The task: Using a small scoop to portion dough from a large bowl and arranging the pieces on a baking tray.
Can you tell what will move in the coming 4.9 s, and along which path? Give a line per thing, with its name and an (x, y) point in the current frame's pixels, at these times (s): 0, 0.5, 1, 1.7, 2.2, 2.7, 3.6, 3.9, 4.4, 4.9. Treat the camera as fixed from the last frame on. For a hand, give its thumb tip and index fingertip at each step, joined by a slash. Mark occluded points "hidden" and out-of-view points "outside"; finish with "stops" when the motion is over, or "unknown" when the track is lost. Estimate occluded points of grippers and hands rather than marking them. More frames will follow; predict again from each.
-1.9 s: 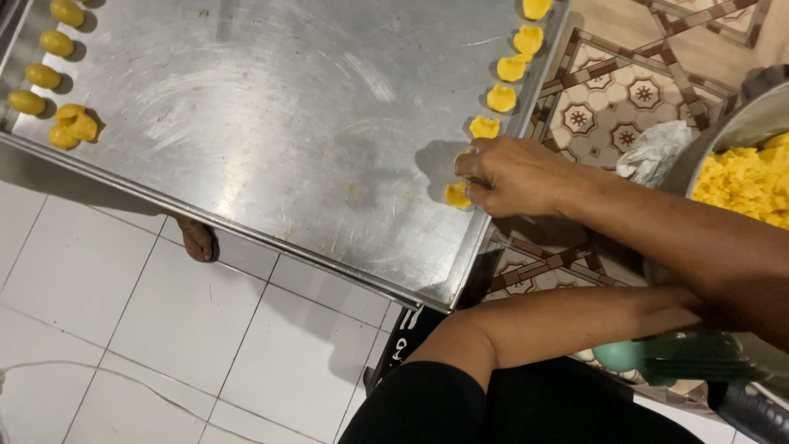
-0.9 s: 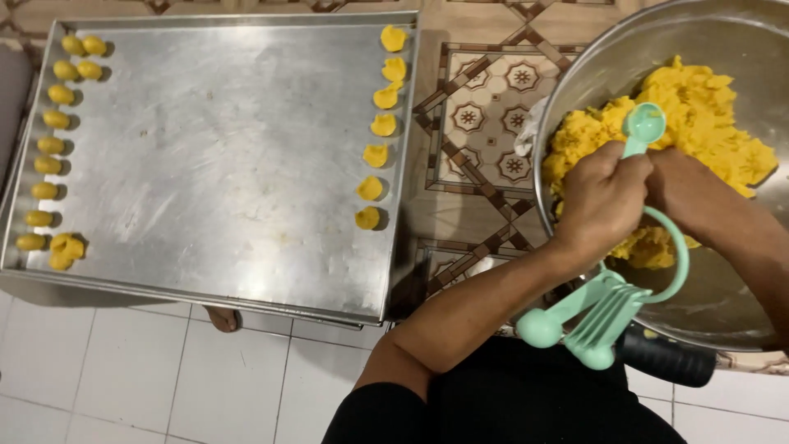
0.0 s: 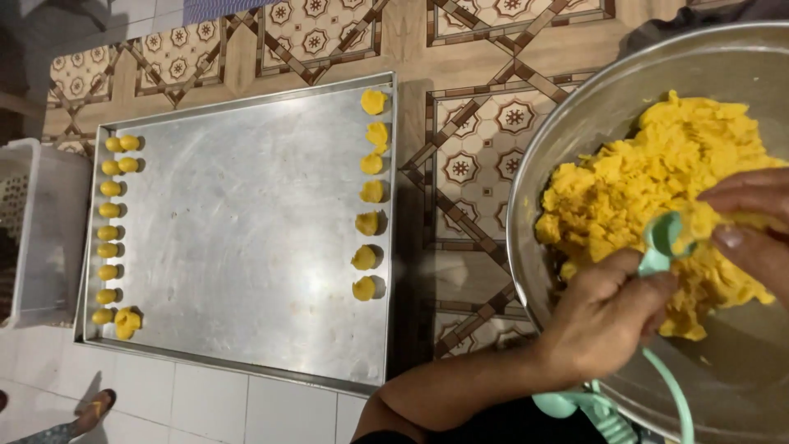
mint green measuring spoon set: (635, 339) (664, 331) (592, 344) (592, 344) (592, 344) (592, 344) (592, 344) (592, 344) (592, 344) (579, 343)
left hand: (667, 278)/(657, 315) (687, 310)/(651, 284) (382, 243)/(367, 218) (362, 168)/(370, 164) (372, 183)/(366, 172) (377, 181)/(367, 173) (364, 176)/(366, 178) (369, 170)/(371, 175) (373, 165)/(381, 159) (662, 326)/(612, 313)
right hand: (721, 227)/(709, 198) (681, 247)/(675, 229) (645, 198)/(629, 177) (378, 136)/(371, 144) (369, 157)/(366, 160) (389, 159)/(391, 158) (375, 174)/(374, 170) (362, 139)/(368, 138) (595, 278)/(590, 241) (689, 190)/(701, 193)

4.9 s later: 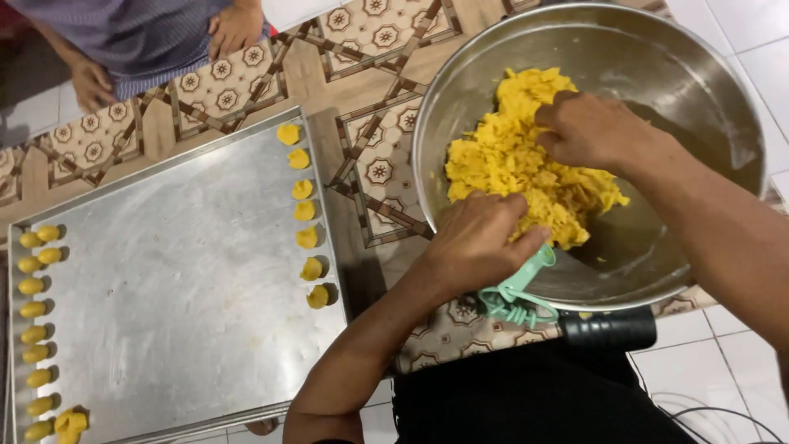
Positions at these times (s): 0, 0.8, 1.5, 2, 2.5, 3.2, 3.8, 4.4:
mint green measuring spoon set: (518, 291) (494, 252) (512, 241) (523, 234) (519, 234) (529, 242) (525, 231) (528, 238)
left hand: (546, 230)/(514, 238) (515, 209)/(520, 208) (514, 180)/(499, 144) (547, 194)/(469, 128) (537, 196)/(457, 133) (552, 207)/(499, 133) (539, 195)/(482, 143) (560, 213)/(508, 136)
right hand: (545, 139)/(556, 140) (543, 147)/(548, 149) (556, 116)/(566, 114) (545, 125)/(537, 124) (515, 180)/(503, 159) (534, 130)/(534, 129) (552, 171)/(539, 143) (544, 137)/(541, 126)

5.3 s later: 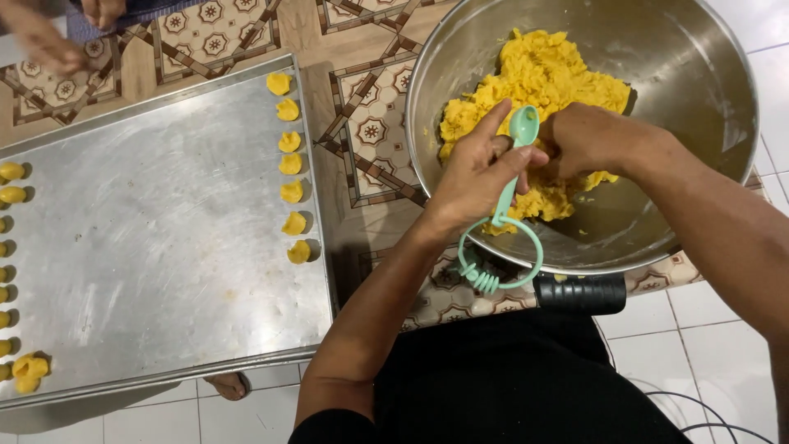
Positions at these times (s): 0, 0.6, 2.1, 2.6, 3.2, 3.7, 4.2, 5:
left hand: (527, 152)/(501, 99) (523, 133)/(531, 113) (528, 149)/(542, 145) (522, 141)/(535, 152) (531, 139)/(520, 152) (530, 132)/(544, 153) (526, 136)/(540, 142) (526, 129)/(536, 149)
right hand: (540, 175)/(565, 175) (557, 87)/(565, 63) (535, 112)/(530, 95) (547, 119)/(534, 94) (574, 120)/(552, 87) (533, 107)/(517, 97) (556, 102)/(532, 78) (547, 102)/(541, 86)

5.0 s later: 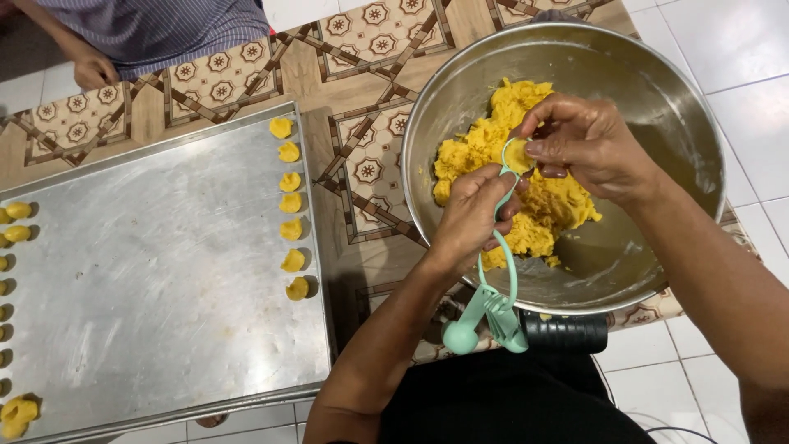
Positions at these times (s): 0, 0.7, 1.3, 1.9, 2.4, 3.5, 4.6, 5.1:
yellow dough portion: (519, 155) (524, 156) (521, 154) (508, 154) (503, 156) (507, 160) (497, 152) (507, 152)
left hand: (512, 174)/(522, 193) (522, 186)/(527, 190) (518, 182)/(524, 186) (506, 185)/(523, 188) (499, 176)/(520, 187) stops
right hand: (529, 151)/(523, 138) (520, 171)/(509, 151) (530, 132)/(507, 132) (539, 118)/(517, 131) (523, 202)/(530, 197) (506, 169)/(499, 148) (544, 153)/(516, 143) (533, 149)/(514, 132)

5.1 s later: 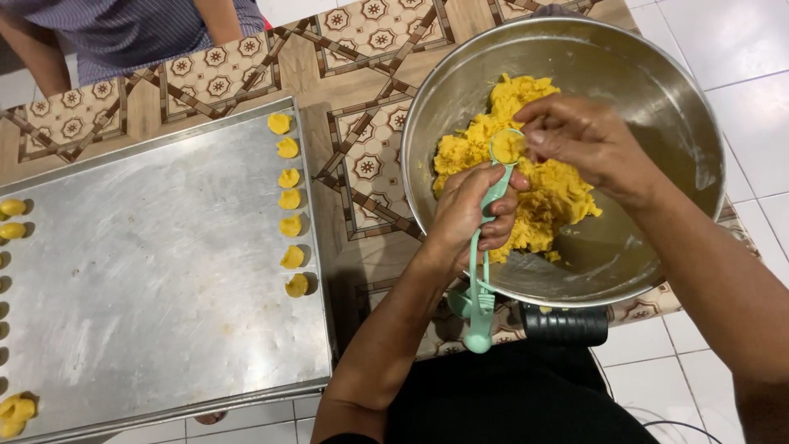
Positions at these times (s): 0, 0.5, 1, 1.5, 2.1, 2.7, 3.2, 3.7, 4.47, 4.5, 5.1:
yellow dough portion: (508, 147) (509, 149) (513, 147) (517, 147) (520, 148) (524, 147) (527, 149) (526, 156) (522, 147) (522, 146) (525, 159)
left hand: (500, 168)/(523, 188) (498, 171)/(520, 186) (504, 173)/(526, 191) (509, 172)/(528, 185) (512, 176)/(530, 189) (513, 173)/(530, 190) (518, 181)/(527, 199) (519, 182)/(527, 197) (514, 181)/(521, 188) (516, 182)/(524, 190) (520, 184)/(531, 193)
right hand: (533, 143)/(515, 126) (517, 172)/(501, 156) (507, 152)/(493, 146) (496, 157)/(489, 154) (503, 140)/(498, 156) (500, 161)/(502, 164) (502, 151)/(504, 168) (510, 142)/(497, 160) (504, 164)/(532, 175) (500, 161)/(518, 178) (511, 137)/(500, 166)

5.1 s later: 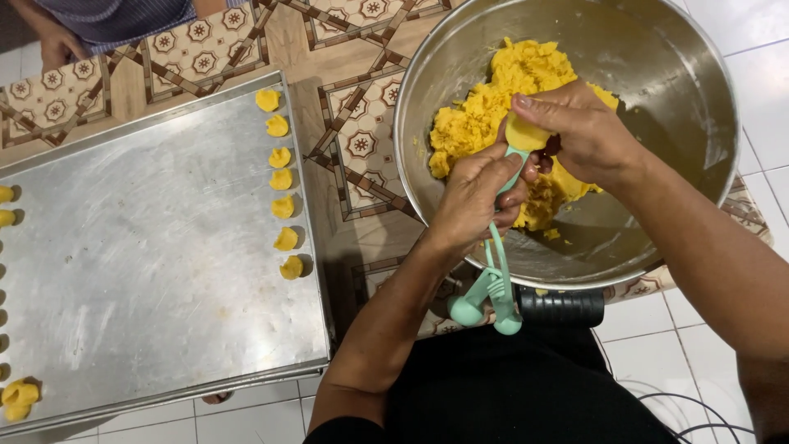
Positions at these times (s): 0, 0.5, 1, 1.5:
yellow dough portion: (526, 130) (513, 119) (515, 122) (528, 123)
left hand: (521, 157)/(533, 166) (506, 145)/(521, 167) (509, 151)/(524, 167) (520, 162)/(533, 169)
right hand: (511, 106)/(499, 138) (545, 94)/(537, 96) (527, 142)/(515, 113) (504, 137)/(512, 152)

